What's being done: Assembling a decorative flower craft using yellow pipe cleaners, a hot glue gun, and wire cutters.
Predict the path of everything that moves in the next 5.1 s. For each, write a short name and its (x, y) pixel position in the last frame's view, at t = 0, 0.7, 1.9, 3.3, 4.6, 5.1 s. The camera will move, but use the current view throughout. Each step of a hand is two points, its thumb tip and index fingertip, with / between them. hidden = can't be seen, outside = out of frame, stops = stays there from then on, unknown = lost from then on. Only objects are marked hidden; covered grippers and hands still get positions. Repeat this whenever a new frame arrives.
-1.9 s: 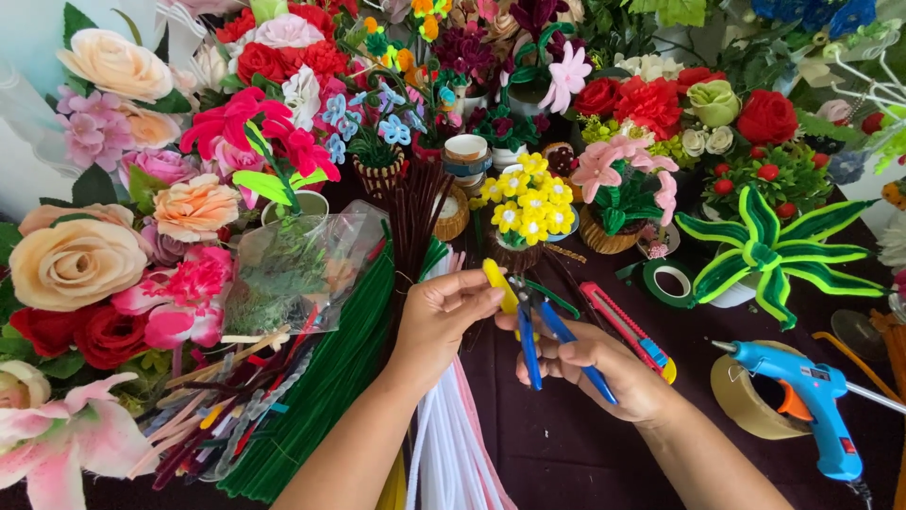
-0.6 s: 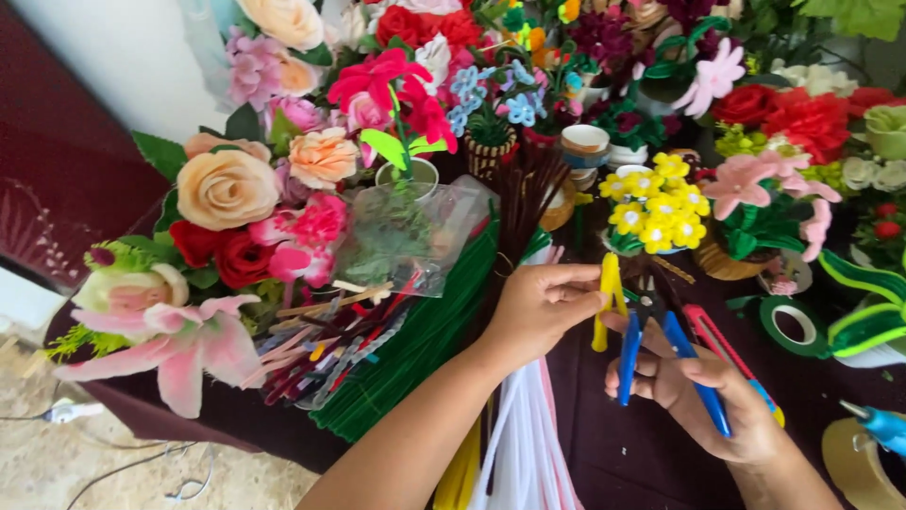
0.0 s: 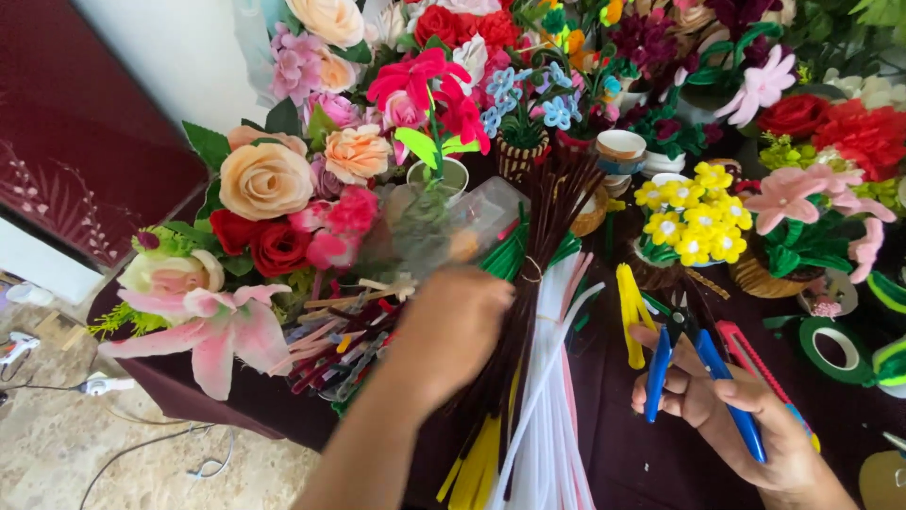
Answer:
blue-handled wire cutters: (688, 363) (660, 367) (665, 361) (664, 356) (663, 355) (656, 360)
bunch of yellow pipe cleaner lengths: (631, 312) (611, 328) (617, 329) (617, 321) (616, 324) (609, 325)
clear bag of green moss: (432, 234) (355, 223) stops
pile of multicolored pipe cleaner scraps: (344, 340) (401, 305) (393, 320) (331, 322) stops
left hand: (495, 298)/(507, 312) (394, 323)/(398, 277) (367, 307)/(362, 275) (507, 321)/(495, 277) (461, 228)/(438, 194) (462, 234)/(444, 199)
right hand: (719, 379)/(637, 331) (692, 387)/(623, 351) (691, 390)/(627, 354) (691, 375)/(623, 345) (686, 374)/(623, 349) (680, 377)/(615, 349)

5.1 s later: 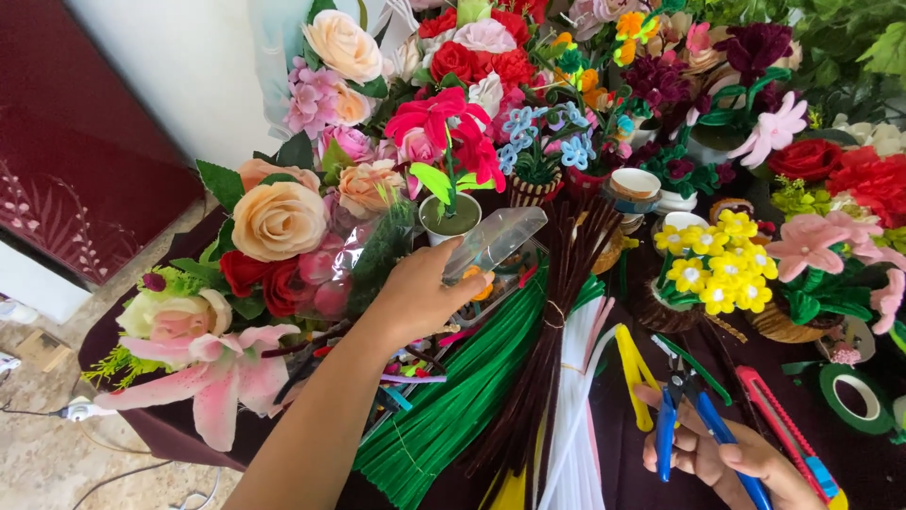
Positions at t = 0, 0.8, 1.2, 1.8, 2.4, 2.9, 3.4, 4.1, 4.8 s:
blue-handled wire cutters: (685, 411) (683, 413) (686, 414) (692, 410) (697, 425) (733, 417) (741, 412) (723, 438) (726, 435)
bunch of yellow pipe cleaner lengths: (634, 371) (635, 374) (637, 372) (639, 372) (645, 369) (678, 355) (657, 339) (697, 367) (692, 374)
left hand: (487, 277)/(463, 237) (464, 284)/(469, 269) (481, 276)/(474, 254) (440, 264)/(471, 251) (539, 296)/(543, 285) (697, 364)/(712, 370) (676, 328)/(694, 336) (703, 383)/(740, 387) (689, 377)/(728, 382)
right hand: (716, 433)/(639, 394) (720, 440)/(641, 398) (727, 439)/(644, 396) (722, 441)/(648, 390) (724, 455)/(651, 396) (772, 446)/(671, 379) (775, 444)/(686, 376) (752, 452)/(675, 415) (748, 460)/(674, 418)

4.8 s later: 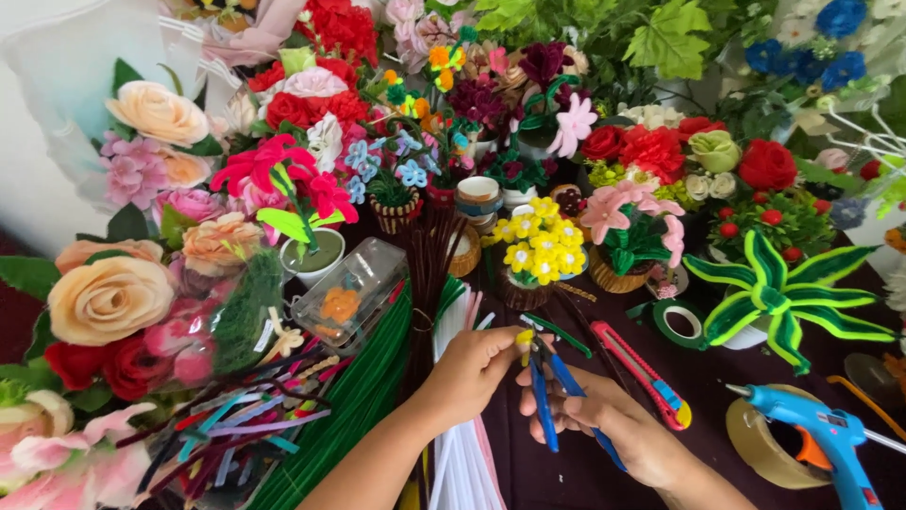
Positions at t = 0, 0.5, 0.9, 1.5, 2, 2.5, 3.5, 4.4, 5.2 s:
blue-handled wire cutters: (553, 382) (544, 385) (549, 384) (542, 389) (547, 391) (562, 383) (548, 386) (549, 400) (547, 396)
bunch of yellow pipe cleaner lengths: (525, 340) (532, 342) (532, 339) (533, 343) (529, 344) (510, 320) (482, 309) (499, 328) (497, 322)
left hand: (522, 343)/(553, 338) (520, 350)/(517, 376) (510, 347)/(524, 352) (513, 346)/(528, 349) (518, 347)/(541, 343) (512, 328)/(522, 332) (478, 295)/(503, 294) (498, 315)/(522, 315) (493, 307)/(519, 308)
right hand: (565, 398)/(520, 382) (544, 404)/(515, 386) (558, 392)/(522, 375) (557, 395)/(512, 383) (549, 397)/(518, 399) (539, 412)/(532, 365) (530, 407)/(529, 357) (531, 422)/(534, 374) (529, 416)/(550, 392)

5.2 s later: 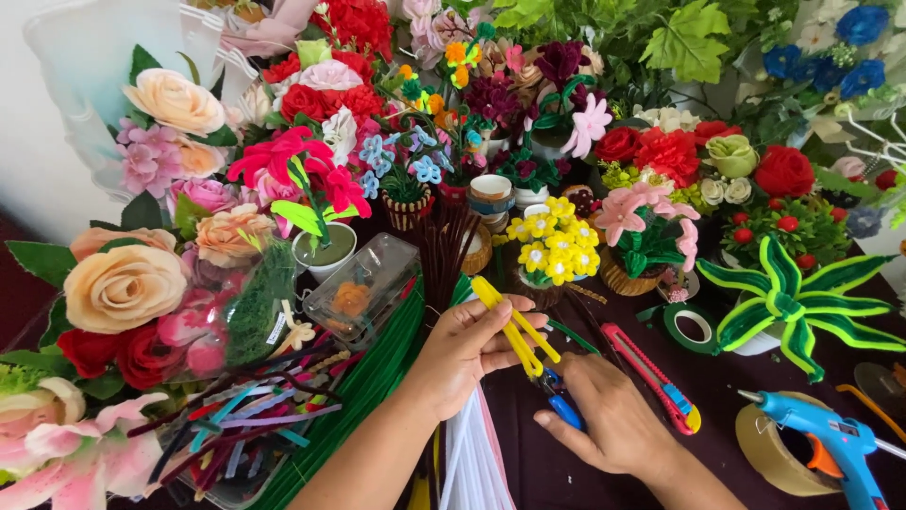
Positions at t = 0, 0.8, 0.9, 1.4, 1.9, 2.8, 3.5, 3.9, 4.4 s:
blue-handled wire cutters: (558, 397) (539, 393) (537, 388) (561, 407) stops
bunch of yellow pipe cleaner lengths: (510, 322) (484, 299) (473, 294) (510, 316) (522, 331) (522, 331) (523, 328) (528, 332) (531, 325)
left hand: (507, 306)/(531, 308) (482, 289)/(506, 284) (473, 283)/(496, 275) (514, 311)/(533, 319) (524, 322)/(545, 322) (527, 320)/(547, 324) (527, 318)/(546, 321) (534, 324)/(551, 323) (525, 317)/(548, 313)
right hand: (539, 416)/(560, 393) (526, 421)/(526, 373) (528, 411)/(533, 363) (562, 357)/(538, 341) (555, 366)/(553, 374) (549, 370)/(561, 388) (552, 365)/(533, 372) (548, 384)/(550, 398) (567, 371)/(558, 388)

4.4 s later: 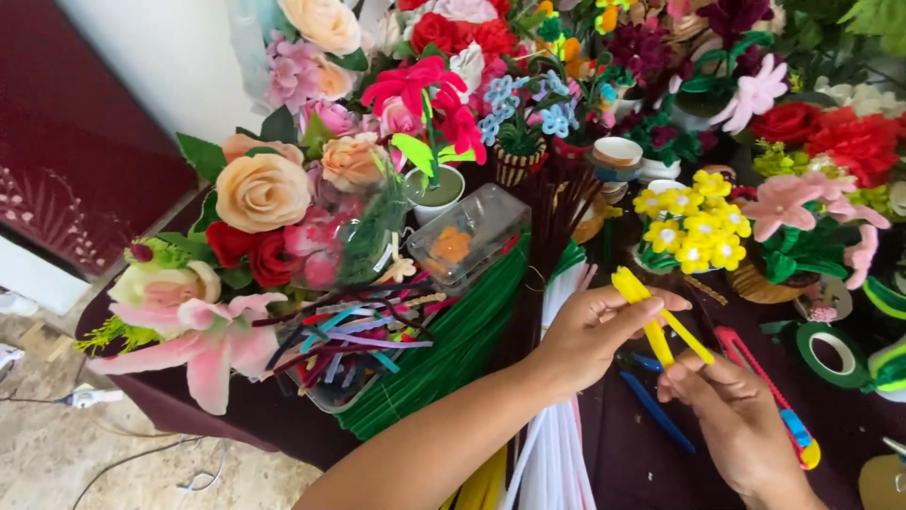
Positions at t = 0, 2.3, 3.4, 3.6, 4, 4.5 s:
bunch of yellow pipe cleaner lengths: (651, 313) (659, 386) stops
long green pipe cleaner: hidden (448, 347) (659, 241) (665, 250) (596, 248) (548, 286)
left hand: (659, 303)/(683, 304) outside/(529, 503) (590, 503)/(589, 467) (709, 338)/(705, 298) (635, 278)/(646, 264) (551, 235)/(559, 222)
right hand: (677, 371)/(662, 385) (475, 359)/(448, 359) (755, 327)/(762, 309) (701, 316)/(704, 304) (656, 333)/(653, 312) (711, 333)/(703, 320)

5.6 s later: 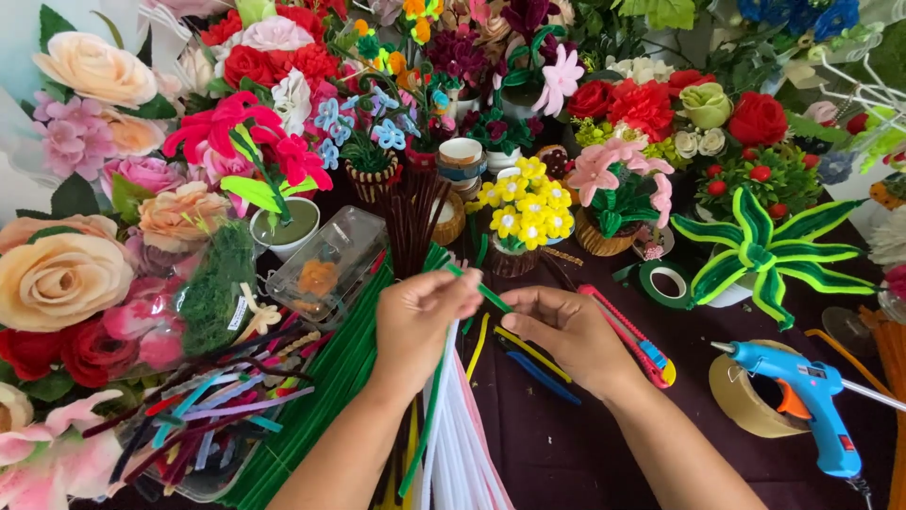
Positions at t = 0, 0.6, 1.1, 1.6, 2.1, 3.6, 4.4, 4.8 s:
long green pipe cleaner: (437, 371) (446, 349) (436, 422) (429, 425) (425, 442) stops
short green pipe cleaner piece: (481, 289) (471, 282) (511, 306) (511, 297) hidden (548, 335) stops
short yellow pipe cleaner piece: hidden hidden hidden hidden (524, 333) (499, 316) (497, 288) (500, 290)
left hand: (476, 282)/(479, 280) (451, 265)/(456, 269) (496, 291)/(500, 293) (492, 295)/(493, 281) (501, 301)/(506, 286) (493, 301)/(494, 280) (499, 305)/(498, 283) (500, 298)/(503, 283)
right hand: (503, 322)/(495, 304) (509, 311)/(501, 312) (528, 307)/(516, 306) (530, 313)/(520, 313) (529, 336)/(527, 330) (522, 312)/(499, 311) (502, 311)/(502, 315) (500, 315)/(502, 316)

